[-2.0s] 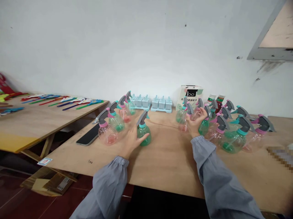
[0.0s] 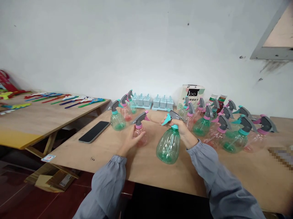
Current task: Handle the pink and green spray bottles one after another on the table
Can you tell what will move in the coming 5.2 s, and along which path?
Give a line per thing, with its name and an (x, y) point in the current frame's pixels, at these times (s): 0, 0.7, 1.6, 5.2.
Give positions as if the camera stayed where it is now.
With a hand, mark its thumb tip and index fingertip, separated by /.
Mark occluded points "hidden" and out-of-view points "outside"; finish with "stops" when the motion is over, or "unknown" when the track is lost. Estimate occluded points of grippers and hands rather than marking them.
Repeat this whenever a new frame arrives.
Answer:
green spray bottle: (169, 141) (169, 140) (175, 138) (194, 131)
pink spray bottle: (140, 132) (140, 133) (141, 133) (163, 141)
green spray bottle: (117, 119) (117, 119) (117, 119) (138, 127)

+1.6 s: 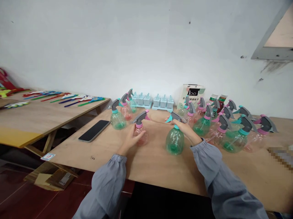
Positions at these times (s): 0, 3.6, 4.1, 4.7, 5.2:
green spray bottle: (175, 137) (195, 130) stops
pink spray bottle: (141, 131) (163, 140) (162, 138) (166, 129) (168, 119)
green spray bottle: (117, 117) (138, 126) stops
left hand: (144, 130)/(141, 126) (142, 132)/(137, 122) stops
right hand: (171, 120)/(168, 120) (165, 122)/(162, 120) (166, 120)/(163, 120) (166, 116)/(165, 113) (160, 123)/(170, 116)

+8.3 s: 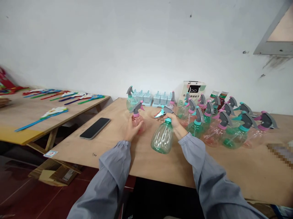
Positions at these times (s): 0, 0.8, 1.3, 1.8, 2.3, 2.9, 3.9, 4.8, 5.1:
green spray bottle: (163, 134) (162, 135) (161, 132) (166, 125) (172, 119) stops
pink spray bottle: (137, 120) (140, 119) (139, 119) (139, 120) (139, 120) (153, 126) (161, 131) (166, 131) (166, 131)
green spray bottle: (131, 102) (131, 102) (131, 102) (131, 102) (131, 102) (131, 102) (132, 101) (141, 127) (141, 127)
left hand: (142, 121)/(136, 114) (144, 121)/(137, 113) (143, 121)/(137, 114) (143, 121)/(137, 114) (143, 121)/(137, 114) (154, 132)/(151, 121) (136, 99)/(131, 97) (144, 125)/(140, 119) (144, 125)/(140, 120)
right hand: (163, 115)/(160, 114) (162, 118)/(160, 114) (164, 115)/(162, 112) (162, 112)/(163, 109) (167, 114)/(176, 109) (150, 124)/(158, 111) (156, 122)/(153, 118) (169, 117)/(168, 116) (170, 116)/(169, 115)

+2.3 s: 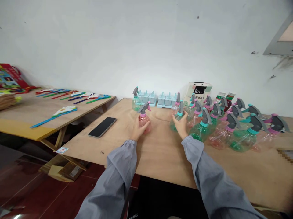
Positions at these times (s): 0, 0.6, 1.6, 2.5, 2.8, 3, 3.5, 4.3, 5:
pink spray bottle: (144, 120) (159, 127) (168, 132) (173, 132) (173, 132) (171, 131) (173, 134) (181, 137) (182, 133)
green spray bottle: (136, 102) (136, 102) (137, 101) (147, 127) stops
left hand: (149, 122)/(143, 115) (160, 133)/(157, 121) (142, 99)/(137, 98) (150, 126)/(146, 120) (150, 125)/(146, 120) (150, 125)/(146, 120) (150, 125)/(147, 121) (150, 125)/(144, 117) (151, 120)/(147, 109)
right hand: (173, 115)/(182, 111) (157, 124)/(164, 112) (162, 123)/(159, 118) (176, 118)/(175, 117) (177, 117)/(176, 116) (176, 117)/(173, 115) (174, 119)/(173, 119) (179, 124)/(177, 122) (178, 130)/(185, 125)

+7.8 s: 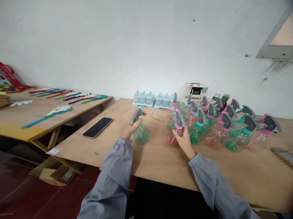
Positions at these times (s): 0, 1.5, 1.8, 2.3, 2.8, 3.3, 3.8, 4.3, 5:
green spray bottle: (172, 122) (172, 122) (172, 122) (172, 122) (172, 127) (171, 129) (170, 129) (168, 130) (169, 132)
pink spray bottle: (177, 132) (168, 130) (167, 130) (154, 129) (149, 133) (148, 135) (149, 136) (150, 136) (150, 132)
green spray bottle: (141, 129) hidden (133, 101) stops
right hand: (173, 130)/(178, 126) (161, 142)/(170, 127) (160, 143)/(170, 128) (173, 121)/(182, 113) (170, 125)/(175, 117) (167, 129)/(173, 121) (167, 131)/(173, 121) (165, 133)/(172, 122) (163, 138)/(173, 123)

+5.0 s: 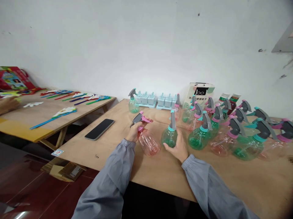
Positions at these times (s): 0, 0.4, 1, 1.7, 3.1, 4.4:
pink spray bottle: (177, 107) (177, 107) (177, 107) (177, 107) (176, 107) (172, 134)
green spray bottle: (170, 135) (169, 134) (169, 134) (167, 134) (151, 135) (150, 142)
pink spray bottle: (147, 138) (147, 138) (132, 122) (124, 113) (126, 109) (126, 109)
right hand: (163, 142)/(174, 126) (165, 140)/(173, 126) (165, 140)/(171, 126) (163, 140)/(170, 127) (168, 110)/(179, 105) (166, 142)/(174, 129)

